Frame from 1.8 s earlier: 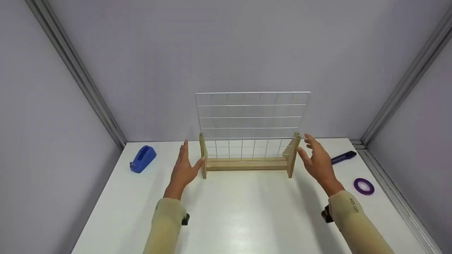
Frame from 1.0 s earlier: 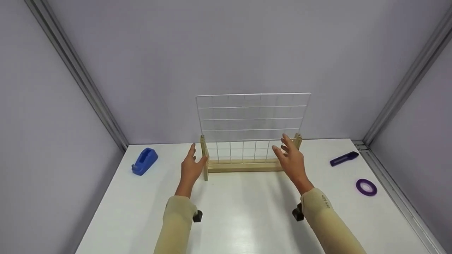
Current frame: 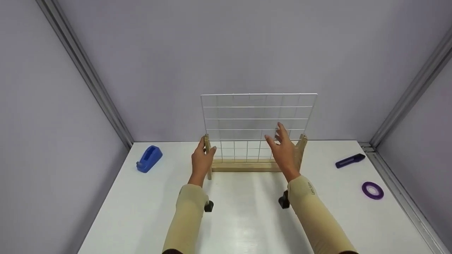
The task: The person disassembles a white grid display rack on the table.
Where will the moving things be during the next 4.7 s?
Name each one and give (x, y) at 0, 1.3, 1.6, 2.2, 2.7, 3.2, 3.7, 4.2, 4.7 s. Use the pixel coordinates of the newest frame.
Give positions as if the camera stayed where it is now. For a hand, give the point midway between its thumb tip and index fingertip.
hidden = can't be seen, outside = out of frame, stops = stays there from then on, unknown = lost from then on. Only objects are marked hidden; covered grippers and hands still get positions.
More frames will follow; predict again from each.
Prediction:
right hand: (272, 128) (268, 125) (268, 125) (269, 124) (269, 124) (269, 124) (270, 122) (271, 121) (270, 118)

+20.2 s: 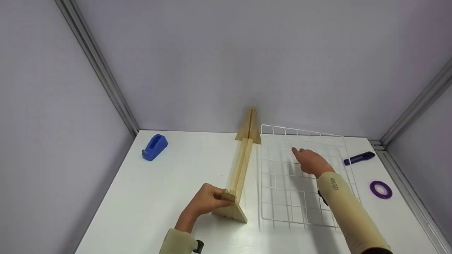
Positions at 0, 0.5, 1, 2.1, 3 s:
white wire grid panel: (307, 176) (306, 177) (305, 181) (303, 182) (303, 186)
left hand: (234, 200) (236, 203) (237, 206) (237, 206) (241, 207)
right hand: (297, 155) (294, 157) (293, 160) (291, 164) (292, 167)

